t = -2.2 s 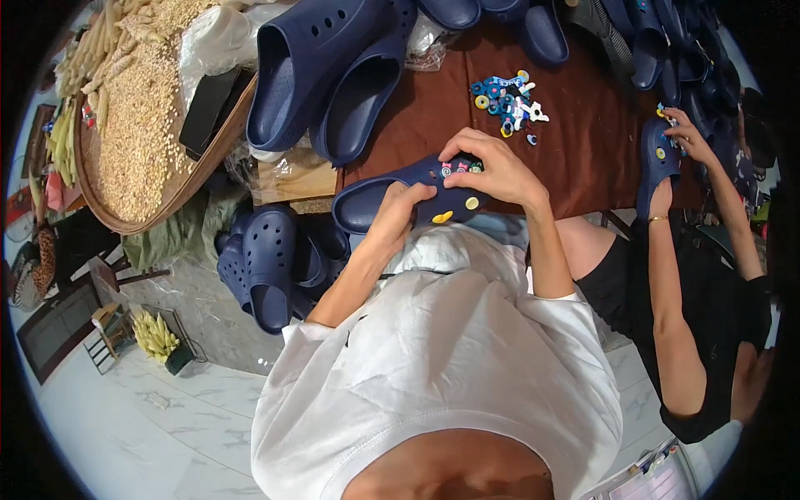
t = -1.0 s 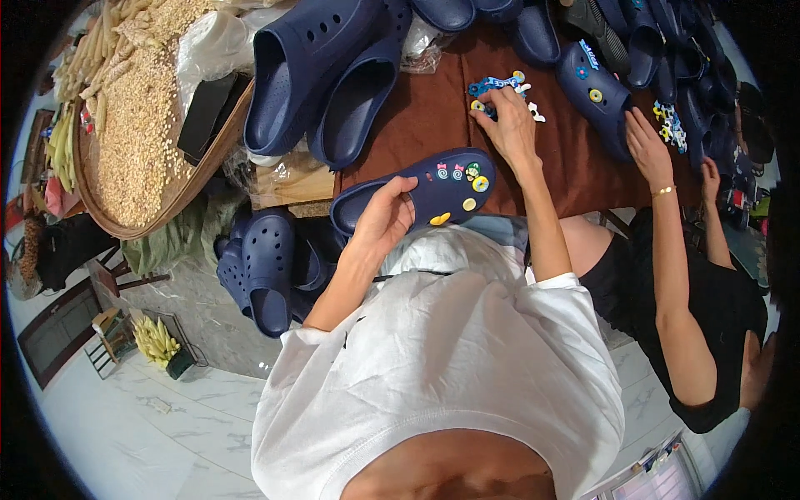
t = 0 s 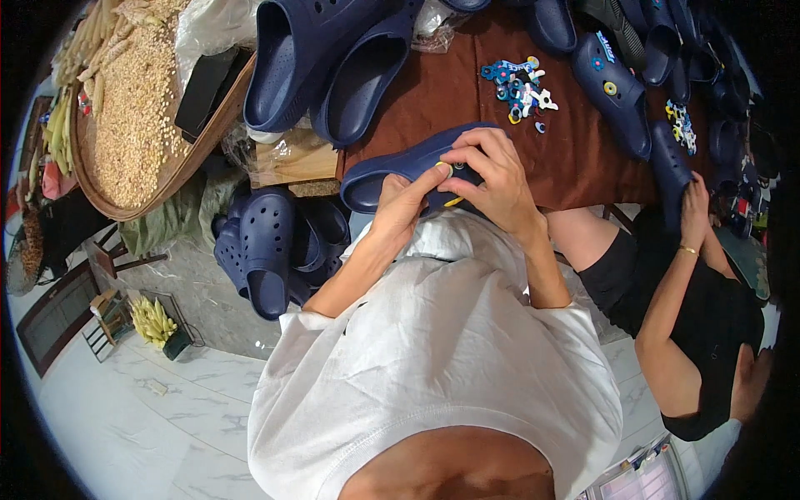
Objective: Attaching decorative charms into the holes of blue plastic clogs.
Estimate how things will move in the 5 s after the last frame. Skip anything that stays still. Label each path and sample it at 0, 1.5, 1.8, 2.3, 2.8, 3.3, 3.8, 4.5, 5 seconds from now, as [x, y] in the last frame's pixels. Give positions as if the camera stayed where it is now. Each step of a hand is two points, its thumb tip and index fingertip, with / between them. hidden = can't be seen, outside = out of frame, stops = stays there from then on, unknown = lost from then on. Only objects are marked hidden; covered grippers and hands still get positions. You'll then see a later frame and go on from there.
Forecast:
navy clog with yellow heart charm: [422, 172] [425, 174] [427, 168] [429, 124] [466, 87] [538, 23] outside outside outside
navy plastic clog: [465, 2] [465, 2] [465, 2] [465, 2] [465, 2] [465, 2] [465, 2] outside outside
round yellow ring charm: [442, 167] [444, 177] [444, 168] [405, 120] [422, 77] outside outside hidden hidden
left hand: [442, 170]/[444, 180] [427, 168]/[436, 171] [428, 172]/[437, 173] [394, 115]/[411, 111] [407, 73]/[435, 69] [445, 115]/[451, 102] [428, 130]/[434, 118] stops
right hand: [445, 186]/[454, 161] [441, 196]/[462, 166] [442, 184]/[454, 165] [472, 167]/[494, 149] [429, 187]/[455, 155] [532, 110]/[541, 90] outside [441, 16]/outside [434, 9]/outside

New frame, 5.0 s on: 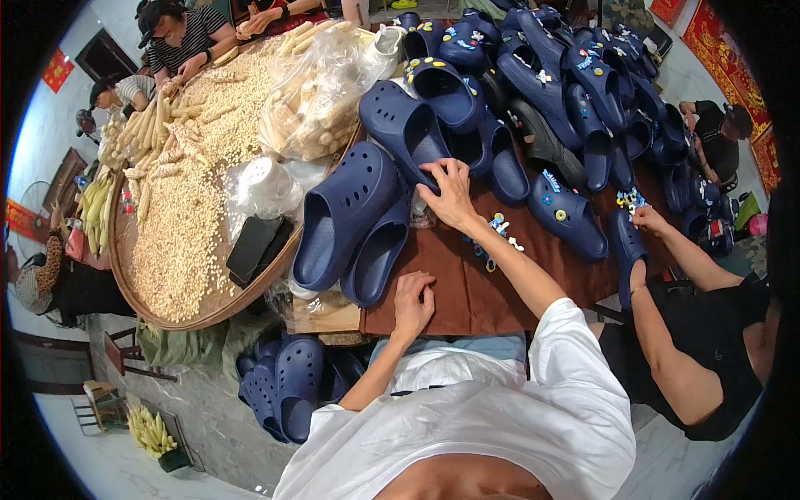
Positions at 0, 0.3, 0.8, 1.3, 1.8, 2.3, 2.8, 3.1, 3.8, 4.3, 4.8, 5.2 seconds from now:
navy plastic clog: [406, 135] [412, 159] [457, 276] [436, 291] [436, 290] [437, 281] [436, 282] [435, 284] [433, 289] [433, 285] [433, 285] [428, 292]
small plain yellow charm: [490, 265] [490, 265] [490, 265] [490, 265] [490, 265] [491, 267] [493, 269] [493, 271] [480, 261] [470, 253] [473, 260] [459, 277]
left hand: [427, 288]/[431, 280] [426, 285]/[430, 276] [416, 279]/[414, 264] [433, 304]/[407, 270] [427, 301]/[408, 269] [429, 316]/[409, 283] [428, 310]/[406, 279] [422, 304]/[405, 273] [422, 311]/[403, 280] [444, 327]/[444, 306] [444, 272]/[451, 272] [439, 285]/[439, 278]
right hand: [422, 190]/[425, 167] [432, 218]/[438, 198] [462, 346]/[471, 326] [453, 352]/[458, 337] [485, 266]/[487, 257] [497, 278]/[493, 269] [491, 278]/[489, 268] [489, 271]/[487, 262] [463, 266]/[458, 258] [482, 261]/[476, 250] [473, 264]/[475, 253] [457, 284]/[459, 270]

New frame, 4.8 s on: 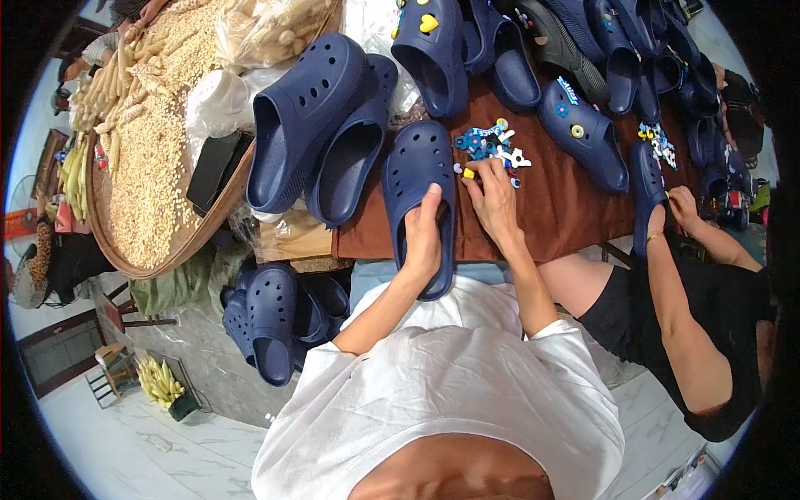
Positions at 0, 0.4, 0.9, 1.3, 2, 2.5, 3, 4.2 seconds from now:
navy plastic clog: [419, 203] [412, 210] [408, 218] [409, 219] [410, 219] [412, 219] [412, 219] [403, 216]
small plain yellow charm: [469, 174] [450, 193] [441, 209] [447, 212] [445, 217] [444, 223] [445, 221] [430, 208]
left hand: [432, 187]/[441, 187] [426, 202]/[426, 193] [442, 215]/[435, 199] [442, 220]/[429, 201] [442, 224]/[429, 209] [440, 233]/[428, 216] [441, 232]/[431, 215] [408, 216]/[409, 213]
right hand: [469, 179]/[471, 166] [449, 201]/[451, 185] [440, 218]/[440, 206] [449, 215]/[443, 203] [448, 218]/[452, 212] [442, 223]/[453, 212] [445, 222]/[455, 212] [464, 179]/[462, 167]

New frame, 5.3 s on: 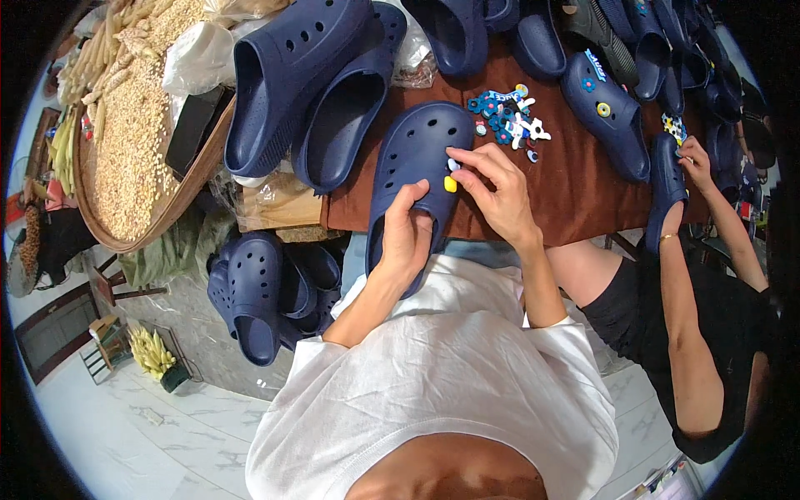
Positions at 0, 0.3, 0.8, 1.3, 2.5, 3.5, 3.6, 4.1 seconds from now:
small plain yellow charm: [450, 184] [454, 190] [455, 195] [451, 187] [454, 193] [452, 209] [454, 214] [448, 217]
pale blue heart charm: [454, 164] [454, 170] [452, 177] [451, 170] [455, 177] [455, 192] [457, 197] [451, 199]
pink and white bow charm: [481, 129] [481, 129] [481, 129] [481, 129] [480, 124] [457, 177] [460, 183] [452, 181]
left hand: [419, 183]/[423, 177] [426, 190]/[428, 180] [432, 202]/[435, 191] [422, 187]/[427, 178] [430, 195]/[437, 174] [430, 216]/[434, 199] [433, 222]/[434, 201] [425, 224]/[430, 204]
right hand: [457, 174]/[451, 153] [458, 173]/[453, 156] [452, 180]/[455, 169] [464, 173]/[457, 158] [486, 135]/[488, 127] [461, 178]/[476, 148] [461, 181]/[483, 140] [452, 181]/[473, 139]

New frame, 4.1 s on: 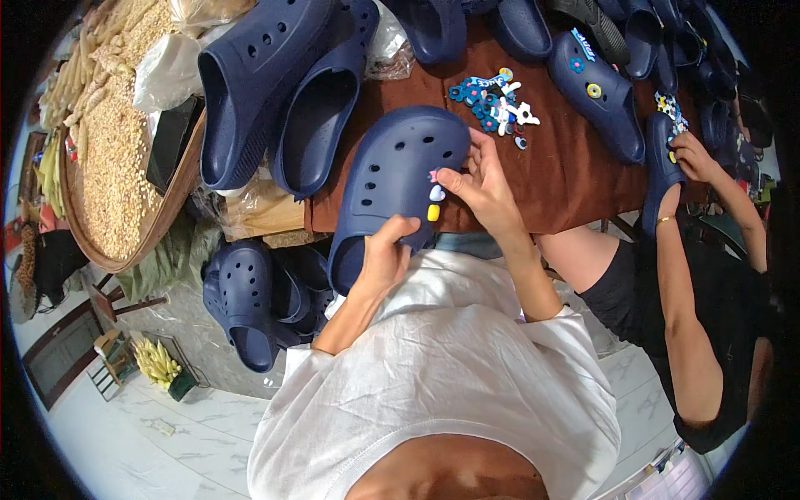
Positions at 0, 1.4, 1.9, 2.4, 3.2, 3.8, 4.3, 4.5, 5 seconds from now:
navy plastic clog: [391, 194] [396, 205] [396, 204] [393, 201] [394, 206] [395, 208] [399, 205] [395, 208] [383, 217]
small plain yellow charm: [434, 212] [432, 207] [435, 212] [441, 218] [434, 228] [428, 222] [437, 220] [443, 222] [442, 229]
pale blue heart charm: [436, 194] [435, 189] [438, 194] [444, 200] [437, 210] [431, 205] [442, 203] [447, 205] [447, 212]
pink and white bow charm: [435, 176] [435, 172] [439, 177] [444, 184] [440, 192] [433, 188] [445, 186] [450, 189] [450, 196]
blue flower charm: [489, 122] [470, 115] [448, 161] [456, 164] [448, 175] [445, 170] [456, 170] [462, 172] [461, 183]
yellow and black rectangular charm: hidden hidden hidden hidden hidden hidden hidden [466, 132] [449, 163]
left hand: [411, 222]/[415, 201] [404, 213]/[415, 196] [410, 216]/[409, 221] [425, 239]/[424, 230] [411, 240]/[416, 208] [401, 230]/[407, 206] [410, 226]/[415, 218] [418, 228]/[421, 224] [431, 236]/[432, 231]
right hand: [436, 175]/[456, 128] [476, 115]/[472, 106] [454, 159]/[451, 145] [453, 169]/[462, 122] [448, 171]/[454, 136] [510, 103]/[505, 92] [500, 103]/[502, 95] [472, 138]/[478, 129] [457, 164]/[457, 157]

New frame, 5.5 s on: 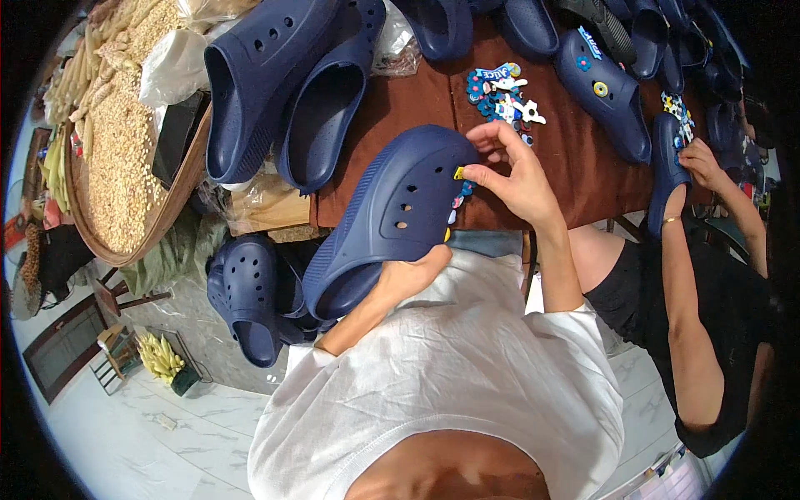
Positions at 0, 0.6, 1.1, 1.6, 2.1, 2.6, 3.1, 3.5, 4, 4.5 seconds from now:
navy plastic clog: [386, 219] [390, 213] [399, 204] [401, 205] [407, 198] [408, 196] [404, 197] [404, 198] [410, 197] [406, 203]
small plain yellow charm: [448, 234] [438, 237] [434, 223] [434, 225] [447, 231] [455, 234] [456, 234] [455, 235] [454, 237] [452, 243]
pale blue heart charm: [451, 217] [445, 221] [442, 207] [444, 210] [457, 218] [467, 222] hidden hidden hidden hidden
blue flower charm: [468, 189] [463, 194] [465, 178] [466, 181] [484, 194] hidden hidden hidden hidden hidden
yellow and black rectangular charm: [460, 172] [452, 175] [449, 160] [450, 162] [475, 173] hidden hidden hidden hidden hidden
white rabbit charm: [530, 112] [530, 112] [530, 112] [527, 113] [522, 122] [423, 197] [432, 191] [416, 187] [420, 188] [424, 191]
left hand: [441, 243]/[443, 230] [427, 247]/[431, 230] [409, 199]/[410, 189] [376, 199]/[395, 181] [400, 199]/[413, 185] [404, 185]/[417, 175] [409, 180]/[420, 175] [427, 187]/[424, 172] [425, 187]/[422, 170] [425, 192]/[425, 176]
right hand: [464, 169]/[466, 141] [450, 173]/[451, 136] [470, 156]/[471, 135] [523, 120]/[532, 107] [535, 118]/[525, 113] [424, 186]/[422, 175] [438, 202]/[440, 178] [443, 197]/[436, 178] [445, 208]/[439, 186] [437, 212]/[436, 179]

